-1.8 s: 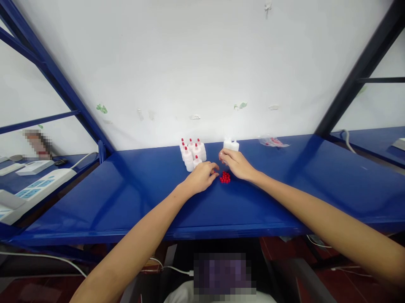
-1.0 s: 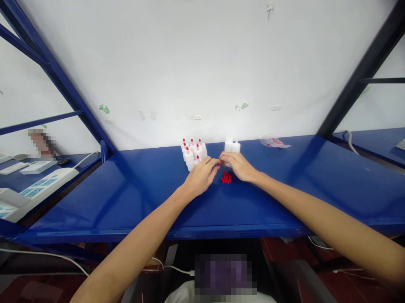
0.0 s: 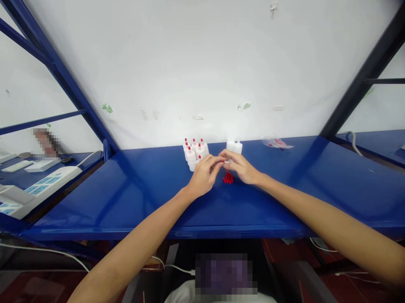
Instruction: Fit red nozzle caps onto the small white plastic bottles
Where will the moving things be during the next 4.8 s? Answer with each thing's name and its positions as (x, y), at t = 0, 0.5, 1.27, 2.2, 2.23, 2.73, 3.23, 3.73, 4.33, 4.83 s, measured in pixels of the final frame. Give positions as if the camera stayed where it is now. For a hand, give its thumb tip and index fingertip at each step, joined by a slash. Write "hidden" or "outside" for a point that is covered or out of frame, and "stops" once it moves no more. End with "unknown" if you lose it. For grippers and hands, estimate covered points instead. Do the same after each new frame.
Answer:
small white plastic bottle: (229, 163) (230, 167) (228, 169) (201, 165) (201, 165) (201, 165) (201, 165) (202, 165) (200, 162) (200, 162)
small white plastic bottle: (238, 147) (238, 147) (238, 147) (238, 147) (238, 147) (238, 147) (237, 150) (239, 156) (231, 160) (228, 167)
red nozzle cap: (225, 160) hidden hidden (199, 149) (199, 149) hidden hidden hidden (199, 153) (199, 153)
left hand: (222, 163)/(226, 161) (223, 166)/(227, 165) (225, 166)/(227, 164) (199, 152)/(199, 152) (199, 152)/(199, 152) (201, 151)/(200, 151) (201, 153)/(200, 154) (206, 153)/(205, 153) (223, 166)/(223, 164) (221, 169)/(225, 167)
right hand: (224, 165)/(222, 163) (220, 161)/(222, 164) (220, 162)/(219, 166) (249, 138)/(250, 134) (248, 137)/(248, 134) (241, 135)/(239, 132) (237, 137)/(235, 134) (236, 146)/(233, 146) (226, 162)/(223, 162) (221, 170)/(223, 169)

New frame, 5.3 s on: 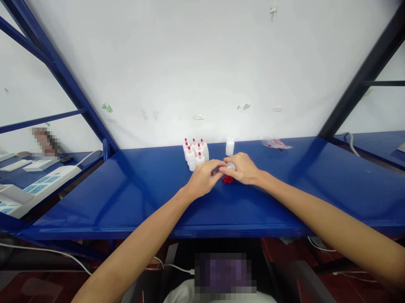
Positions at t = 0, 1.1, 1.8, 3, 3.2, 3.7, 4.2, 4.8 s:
small white plastic bottle: (230, 167) (234, 159) (232, 161) (231, 161) (230, 161) (228, 165) (228, 167) (217, 173)
red nozzle cap: hidden hidden hidden hidden hidden (220, 161) (216, 166) (212, 171)
left hand: (223, 171)/(226, 169) (202, 151)/(200, 151) (223, 180)/(220, 178) (231, 182)/(223, 182) (229, 181)/(222, 183) (222, 165)/(219, 167) (223, 171)/(223, 172) (218, 170)/(211, 177)
right hand: (219, 168)/(230, 173) (230, 149)/(228, 159) (226, 153)/(226, 163) (225, 154)/(226, 164) (225, 155)/(225, 164) (221, 157)/(227, 168) (218, 168)/(224, 173) (222, 157)/(232, 170)

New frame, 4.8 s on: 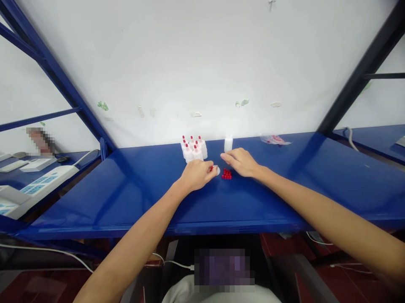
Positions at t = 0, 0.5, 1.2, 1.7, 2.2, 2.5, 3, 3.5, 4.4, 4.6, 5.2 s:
small white plastic bottle: (216, 170) (210, 172) (209, 172) (208, 172) (209, 168) (207, 167) (208, 160) stops
red nozzle cap: (211, 168) (212, 164) hidden hidden (207, 160) (206, 157) (207, 154) stops
left hand: (216, 168)/(209, 175) (222, 165)/(213, 167) (221, 171)/(224, 170) (209, 159)/(203, 164) (213, 164)/(206, 161) (211, 163)/(204, 158) (212, 168)/(207, 170) (223, 179)/(221, 175) (222, 169)/(226, 165) (220, 168)/(223, 164) (219, 162)/(219, 160)
right hand: (220, 155)/(230, 167) (220, 150)/(221, 167) (219, 169)/(217, 167) (220, 154)/(220, 157) (223, 154)/(221, 157) (224, 155)/(222, 158) (224, 154)/(222, 161) (225, 156)/(222, 162) (220, 163)/(217, 164) (219, 164)/(216, 165) (218, 159)/(216, 160)

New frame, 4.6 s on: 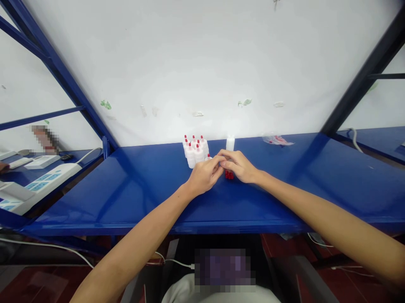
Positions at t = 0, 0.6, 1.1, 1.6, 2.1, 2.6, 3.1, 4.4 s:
left hand: (221, 168)/(225, 164) (220, 162)/(221, 160) (206, 153)/(205, 148) (215, 163)/(216, 154) (229, 176)/(224, 175) (222, 163)/(224, 160) (224, 168)/(227, 164) (206, 150)/(206, 146)
right hand: (220, 163)/(218, 165) (220, 158)/(218, 160) (230, 153)/(224, 152) (226, 151)/(223, 154) (228, 152)/(227, 155) (223, 160)/(220, 161) (225, 163)/(222, 165) (242, 138)/(242, 135)

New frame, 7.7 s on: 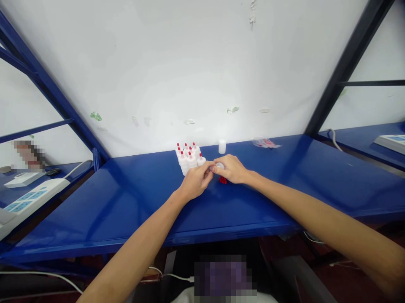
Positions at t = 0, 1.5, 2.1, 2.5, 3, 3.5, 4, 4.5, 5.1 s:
small white plastic bottle: (220, 167) (225, 160) hidden hidden hidden hidden hidden (223, 166) (223, 167)
left hand: (212, 172)/(216, 169) (200, 151)/(200, 151) (198, 152)/(200, 151) (219, 178)/(215, 185) (214, 175)/(218, 174) (223, 183)/(222, 178) (224, 182)/(221, 180) (219, 164)/(217, 165) (217, 163)/(217, 163)
right hand: (209, 167)/(218, 173) (219, 153)/(223, 162) (218, 155)/(222, 164) (216, 157)/(222, 165) (215, 159)/(222, 167) (215, 159)/(222, 167) (215, 160)/(222, 167) (216, 159)/(224, 170) (214, 159)/(221, 170)

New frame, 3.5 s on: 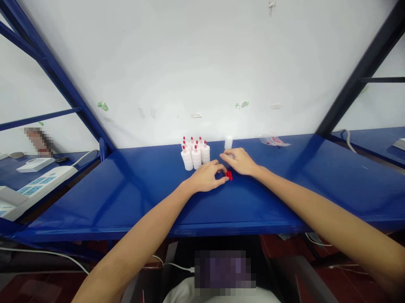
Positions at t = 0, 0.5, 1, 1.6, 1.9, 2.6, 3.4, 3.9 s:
small white plastic bottle: hidden hidden (229, 162) (228, 163) (229, 163) (230, 164) (229, 164) (213, 166)
red nozzle cap: hidden hidden (222, 157) (219, 157) (221, 157) hidden hidden (212, 163)
left hand: (228, 179)/(226, 174) (229, 178)/(226, 176) (225, 160)/(222, 161) (223, 159)/(223, 159) (223, 160)/(224, 158) (225, 159)/(224, 158) (225, 162)/(226, 161) (214, 164)/(216, 164)
right hand: (221, 155)/(227, 163) (221, 155)/(227, 163) (222, 154)/(230, 166) (220, 154)/(226, 165) (221, 155)/(229, 169) (221, 156)/(223, 169) (220, 158)/(226, 167) (229, 150)/(232, 160)

